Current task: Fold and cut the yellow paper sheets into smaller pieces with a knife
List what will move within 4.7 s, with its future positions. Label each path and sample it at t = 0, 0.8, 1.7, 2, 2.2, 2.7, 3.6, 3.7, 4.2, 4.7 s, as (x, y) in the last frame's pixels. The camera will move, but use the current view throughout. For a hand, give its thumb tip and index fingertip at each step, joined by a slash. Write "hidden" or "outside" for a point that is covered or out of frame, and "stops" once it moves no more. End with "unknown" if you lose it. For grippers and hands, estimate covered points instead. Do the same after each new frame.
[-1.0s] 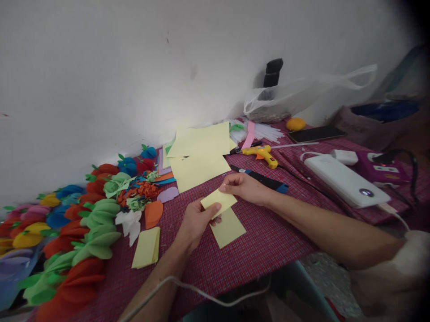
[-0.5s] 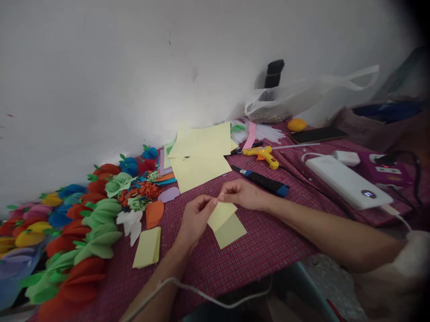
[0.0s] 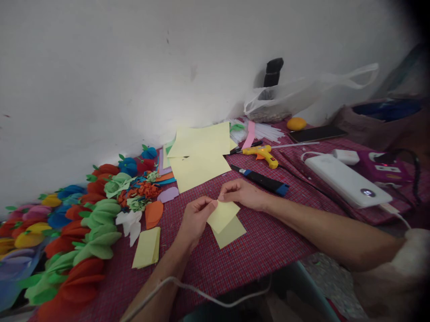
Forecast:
small folded yellow paper: (223, 215) (224, 191) (224, 213) (227, 219) (219, 215) (222, 218) (223, 217) (224, 213) (224, 214) (227, 216)
right hand: (220, 200)/(223, 202) (227, 179)/(230, 182) (219, 201)/(223, 205) (224, 205)/(229, 208) (230, 194)/(234, 197) (221, 206)/(222, 208) (223, 203)/(224, 206) (226, 199)/(226, 202) (225, 199)/(226, 202) (222, 205)/(221, 208)

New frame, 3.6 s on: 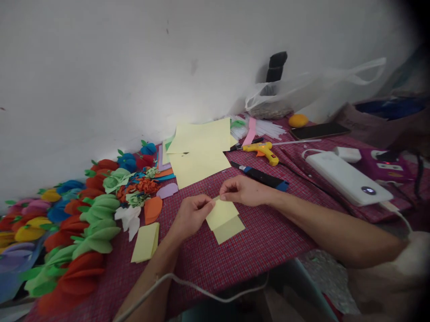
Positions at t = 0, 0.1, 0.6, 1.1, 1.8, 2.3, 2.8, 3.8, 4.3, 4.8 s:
small folded yellow paper: (222, 213) (224, 209) (225, 210) (227, 212) (222, 211) (232, 208) (228, 207) (218, 212) (147, 230) (140, 247)
left hand: (215, 203)/(216, 211) (213, 202)/(214, 210) (214, 197)/(215, 202) (217, 203)/(217, 214) (212, 202)/(213, 212) (206, 205)/(207, 215) (216, 208)/(218, 220) (204, 206)/(202, 209) (139, 234)/(138, 241) (134, 245)/(131, 254)
right hand: (222, 200)/(223, 202) (225, 196)/(226, 198) (224, 196)/(225, 199) (221, 202)/(220, 204) (220, 200)/(221, 203) (228, 193)/(226, 196) (223, 191)/(225, 196) (219, 209)/(214, 199) stops

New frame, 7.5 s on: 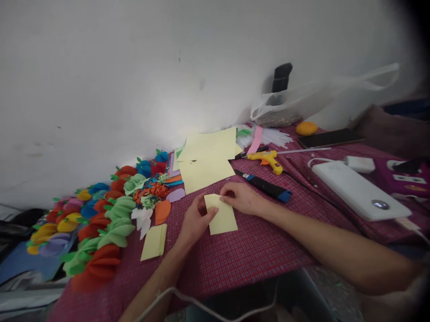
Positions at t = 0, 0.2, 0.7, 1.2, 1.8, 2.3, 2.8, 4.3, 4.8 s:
small yellow paper rectangle: (221, 214) (219, 214) (214, 208) (214, 212) (219, 213) (218, 214) (216, 213) (211, 205) (209, 211)
left hand: (216, 207)/(210, 195) (215, 210)/(215, 208) (207, 207)/(210, 202) (201, 206)/(204, 202) (209, 211)/(212, 204) (203, 210)/(208, 207) (203, 211)/(206, 209) (204, 204)/(213, 207) (210, 208)/(213, 207)
right hand: (223, 199)/(222, 200) (220, 197)/(220, 189) (215, 203)/(217, 206) (221, 199)/(216, 202) (217, 205)/(216, 209) (221, 203)/(215, 207) (221, 203)/(215, 209) (218, 208)/(217, 197) (216, 212)/(215, 201)

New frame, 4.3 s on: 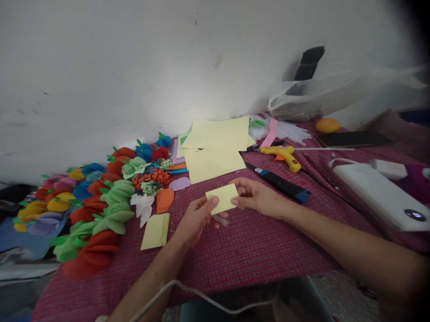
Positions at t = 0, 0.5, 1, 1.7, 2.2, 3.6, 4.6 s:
small yellow paper rectangle: (223, 199) (220, 204) (220, 207) (224, 210) (229, 213) (236, 220) (231, 214)
left hand: (218, 197)/(225, 201) (224, 202)/(224, 201) (219, 198)/(219, 202) (221, 201)/(223, 203) (226, 204)/(229, 208) (229, 207)/(228, 217) (222, 203)/(223, 212)
right hand: (233, 202)/(231, 191) (230, 207)/(228, 195) (231, 210)/(227, 197) (228, 207)/(225, 197) (230, 200)/(234, 204) (231, 206)/(232, 210) (231, 198)/(232, 202)

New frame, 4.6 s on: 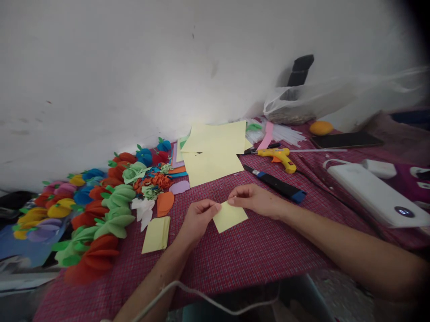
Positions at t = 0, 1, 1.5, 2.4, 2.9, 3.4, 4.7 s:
small yellow paper rectangle: (230, 216) (239, 212) (234, 224) (236, 214) (236, 218) (238, 217) (235, 228)
left hand: (221, 205)/(222, 214) (211, 202)/(214, 212) (226, 214)/(222, 228) (229, 211)/(230, 219) (229, 212)/(225, 224) (230, 211)/(229, 224) (231, 215)/(227, 228)
right hand: (230, 200)/(231, 204) (238, 198)/(240, 202) (236, 205)/(239, 208) (228, 208)/(231, 210) (234, 188)/(238, 195) (230, 199)/(234, 202) (225, 210)/(230, 214)

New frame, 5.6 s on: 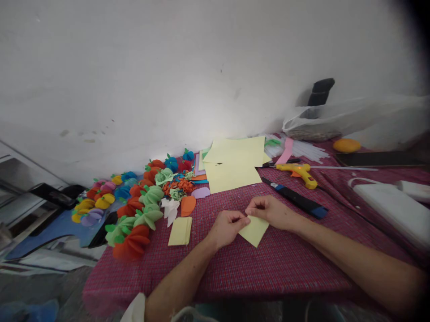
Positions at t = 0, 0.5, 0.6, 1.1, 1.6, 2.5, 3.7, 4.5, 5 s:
small yellow paper rectangle: (254, 229) (247, 214) (248, 214) (186, 215) (180, 229) stops
long yellow paper sheet: (232, 176) (232, 176) (232, 176) (232, 176) (232, 176) (232, 176) (231, 171) (238, 202) (240, 203)
left hand: (251, 220)/(247, 230) (239, 210)/(241, 216) (240, 211)/(242, 216) (183, 216)/(182, 214) (175, 227)/(173, 224) (197, 237)/(190, 217) (233, 197)/(228, 186) (228, 195)/(229, 194) (231, 195)/(233, 196)
right hand: (246, 211)/(252, 216) (246, 211)/(252, 215) (246, 210)/(250, 214) (248, 212)/(248, 215) (248, 214)/(249, 217) (247, 211)/(248, 216) (248, 163)/(249, 164) (248, 165)/(247, 169) (254, 191)/(252, 198)

